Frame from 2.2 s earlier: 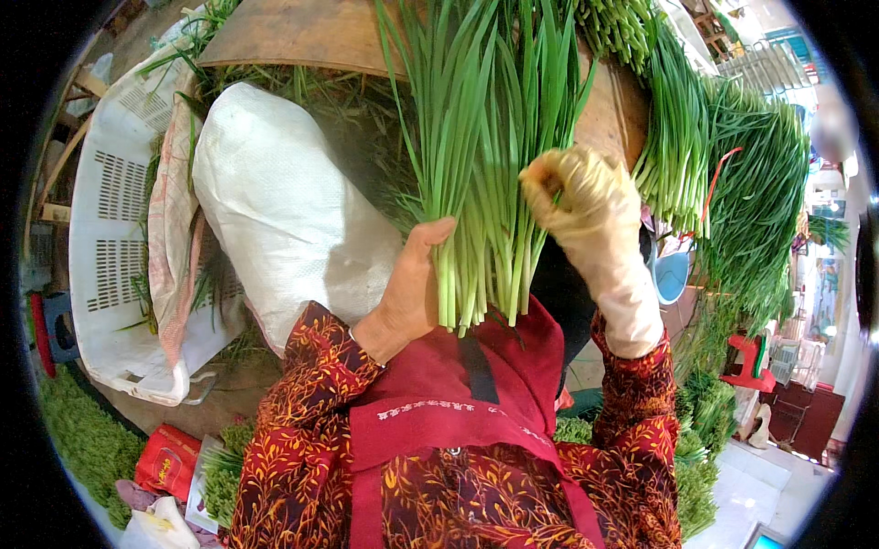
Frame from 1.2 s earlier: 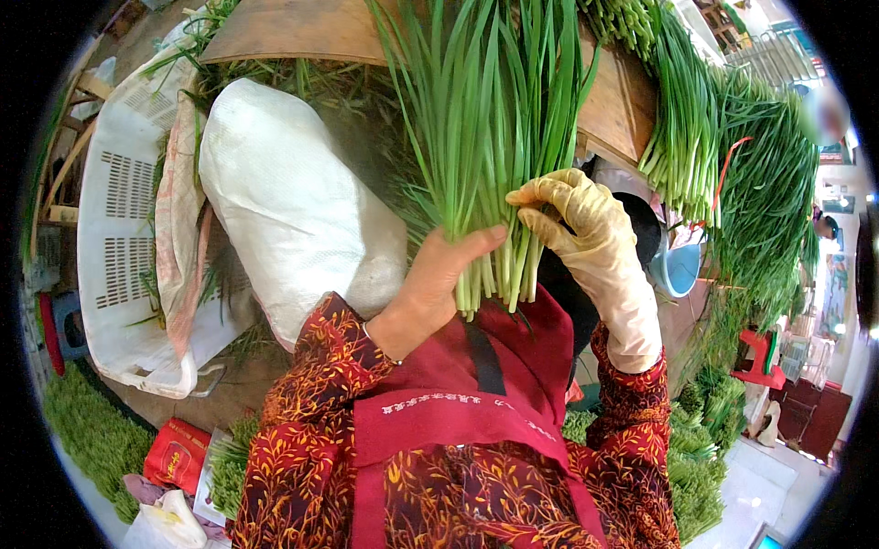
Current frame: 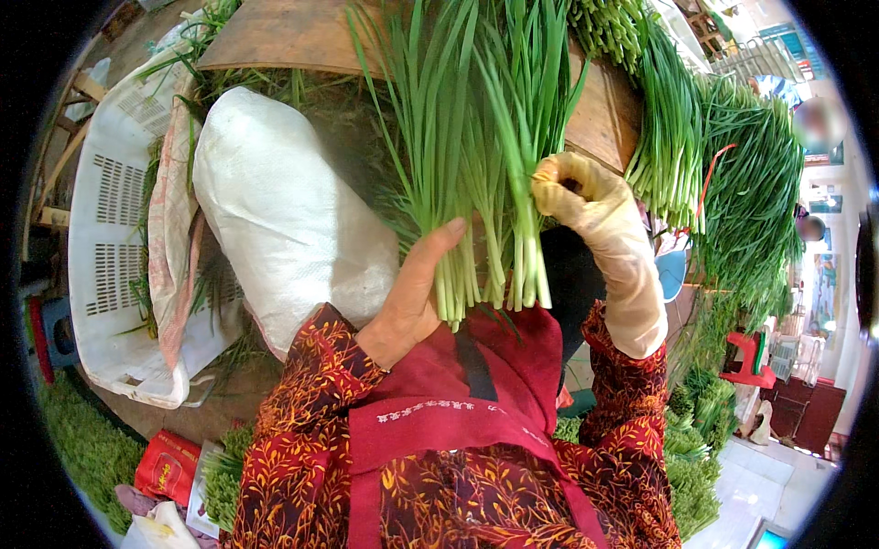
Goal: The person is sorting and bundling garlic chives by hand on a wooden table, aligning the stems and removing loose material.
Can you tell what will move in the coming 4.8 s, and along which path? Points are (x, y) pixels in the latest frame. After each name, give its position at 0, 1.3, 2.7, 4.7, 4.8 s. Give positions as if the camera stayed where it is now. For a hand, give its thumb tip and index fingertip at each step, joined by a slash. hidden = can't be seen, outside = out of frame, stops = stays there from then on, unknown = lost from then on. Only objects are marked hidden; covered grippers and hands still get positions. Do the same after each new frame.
bunch of garlic chives: (481, 144) (473, 149) (476, 153) (472, 166) (475, 162)
left hand: (461, 221)/(487, 210) (477, 240)/(497, 226) (492, 258)/(489, 232) (428, 208)/(433, 189) (415, 200)/(440, 195)
right hand: (536, 184)/(533, 178) (568, 245)/(562, 218) (497, 196)/(504, 189) (481, 261)/(462, 238) (483, 261)/(464, 237)

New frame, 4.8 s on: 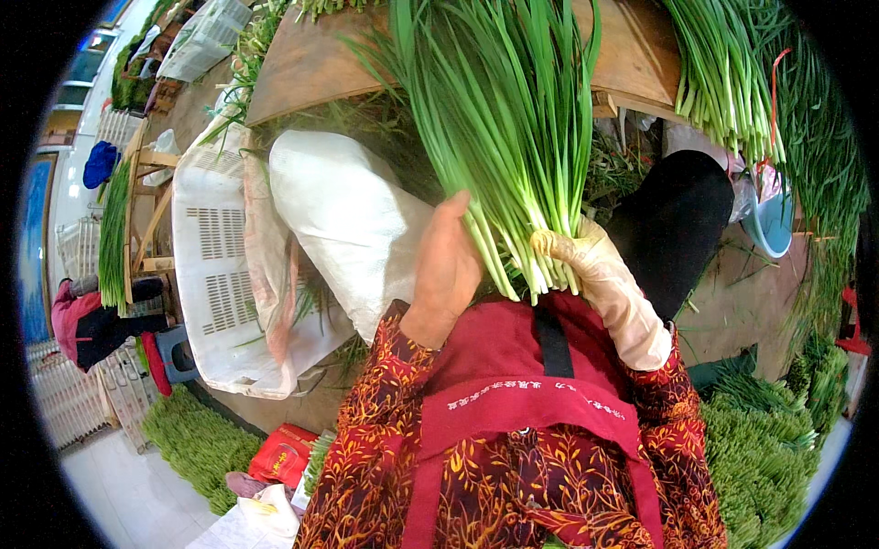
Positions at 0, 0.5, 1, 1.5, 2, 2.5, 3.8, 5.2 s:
bunch of garlic chives: (511, 137) (496, 129) (486, 109) (499, 124) (486, 108) (444, 30) (371, 89) (330, 133)
left hand: (461, 189)/(488, 177) (460, 169)/(508, 169) (461, 166)/(494, 154) (472, 153)/(501, 155) (491, 153)/(508, 147) (506, 160)/(496, 116) (457, 179)/(472, 98) (426, 155)/(412, 133)
right hand: (537, 236)/(525, 214) (535, 242)/(525, 238) (563, 161)/(536, 161) (527, 171)/(519, 166) (515, 178)/(506, 169) (496, 202)/(488, 145) (446, 204)/(424, 176) (472, 227)/(483, 162)

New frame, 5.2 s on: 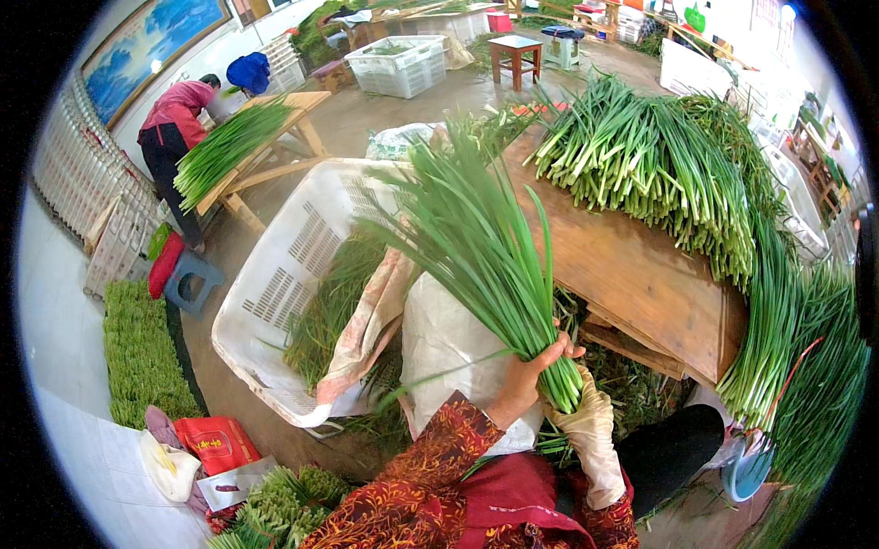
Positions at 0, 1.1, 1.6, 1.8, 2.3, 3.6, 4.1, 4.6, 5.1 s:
bunch of garlic chives: (497, 274) (557, 294) (570, 322) (575, 322) (579, 321) (593, 315) (590, 323) (597, 327) (596, 319)
left hand: (560, 345)/(555, 321) (580, 388)/(598, 374) (582, 408)/(596, 396) (587, 412)/(601, 401) (586, 411)/(600, 402) (589, 409)/(595, 394) (591, 414)/(596, 396) (590, 411)/(599, 393) (597, 419)/(606, 395)
right hand: (543, 402)/(575, 362) (674, 371)/(683, 343) (628, 266)/(630, 241) (626, 265)/(628, 243) (620, 250)/(628, 227) (677, 242)/(672, 210) (617, 241)/(622, 221) (628, 234)/(624, 223) (657, 199)/(659, 193)

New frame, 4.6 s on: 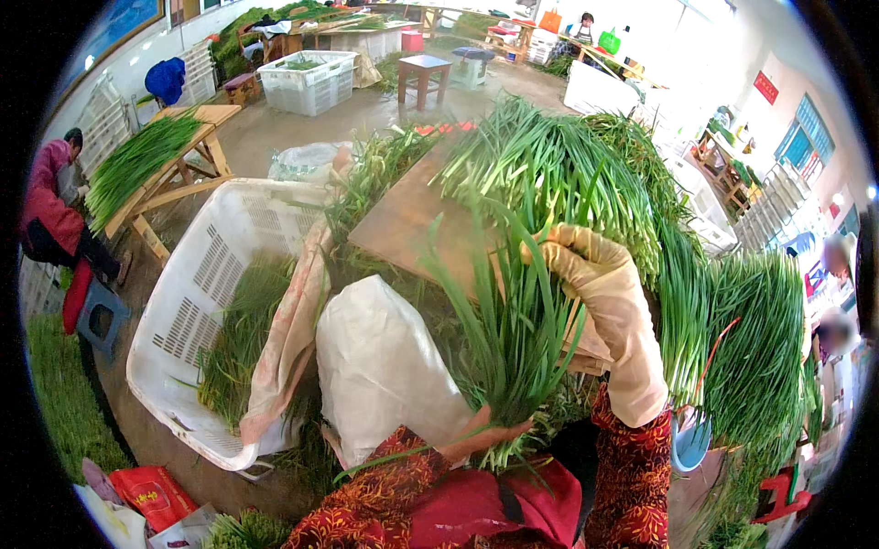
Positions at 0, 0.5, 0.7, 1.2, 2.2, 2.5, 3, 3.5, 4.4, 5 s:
bunch of garlic chives: (511, 336) (509, 329) (534, 319) (526, 322) (551, 183) (458, 226) (423, 242) (476, 237) (548, 314) (501, 362)
left hand: (517, 416)/(522, 398) (527, 422)/(530, 399) (525, 416)/(531, 401) (521, 411)/(531, 401) (509, 301)/(494, 250) (352, 218)/(369, 170) (335, 232)/(350, 196) (387, 249)/(402, 201) (489, 406)/(470, 349) (481, 429)/(490, 422)
right hand: (546, 247)/(540, 236) (576, 213)/(575, 207) (664, 288)/(647, 237) (502, 234)/(508, 207) (621, 345)/(612, 340) (519, 419)/(515, 420) (549, 412)/(528, 408) (438, 453)/(426, 416) (526, 342)/(507, 319) (528, 393)/(503, 387)

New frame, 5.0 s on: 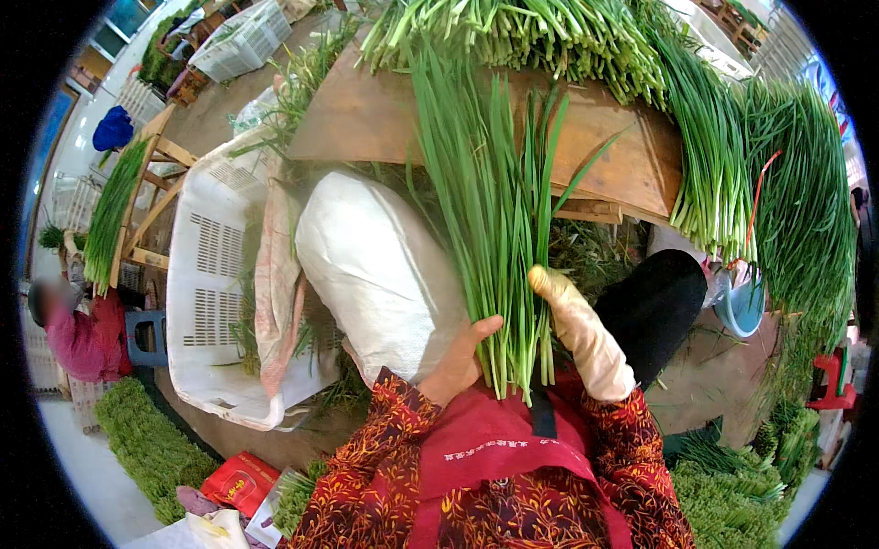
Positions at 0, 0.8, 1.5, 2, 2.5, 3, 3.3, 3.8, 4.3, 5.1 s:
bunch of garlic chives: (497, 233) (501, 236) (509, 230) (501, 235) (509, 260) (506, 267) (512, 266) (509, 258) (506, 224) (533, 257)
left hand: (493, 319)/(507, 307) (507, 329)/(533, 312) (502, 325)/(527, 321) (490, 319)/(532, 312) (491, 310)/(539, 304) (513, 314)/(547, 303) (524, 312)/(557, 312) (524, 301)/(556, 300) (539, 318)/(561, 304) (500, 267)/(578, 253)
right hand: (532, 268)/(509, 263) (579, 267)/(578, 266) (479, 145)/(479, 129) outside (702, 374)/(706, 356) (531, 357)/(519, 348) (560, 351)/(561, 346) (559, 400)/(564, 391) (573, 365)/(577, 332) (578, 402)/(563, 399)

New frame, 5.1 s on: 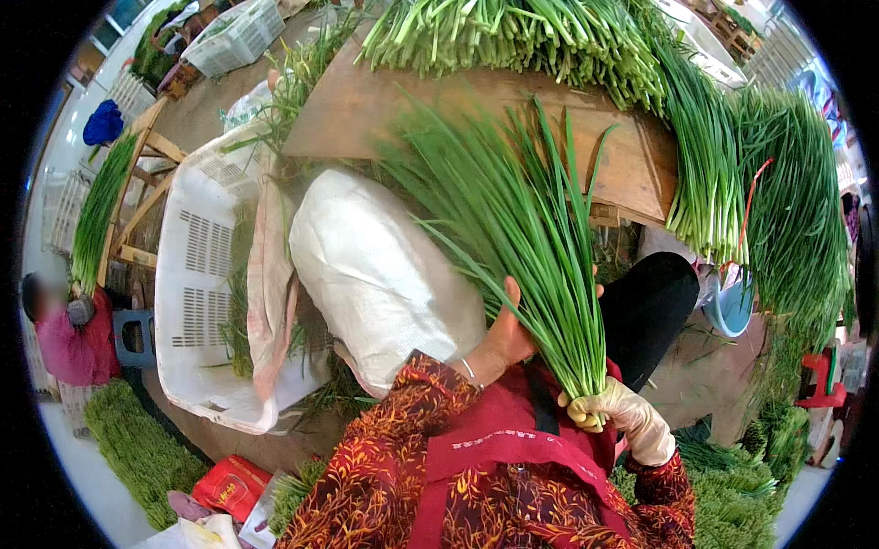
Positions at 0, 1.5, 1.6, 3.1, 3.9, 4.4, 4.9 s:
bunch of garlic chives: (536, 261) (607, 340) (607, 342) (598, 354) (591, 357) stops
left hand: (505, 271)/(579, 257) (419, 232)/(469, 203) (409, 229)/(457, 198) (572, 333)/(574, 325) (563, 327)/(566, 316) (575, 339)/(579, 324) (575, 328)/(573, 323)
right hand: (579, 403)/(563, 401) (636, 460)/(629, 458) (635, 460)/(629, 458) (638, 461)/(639, 453) stops

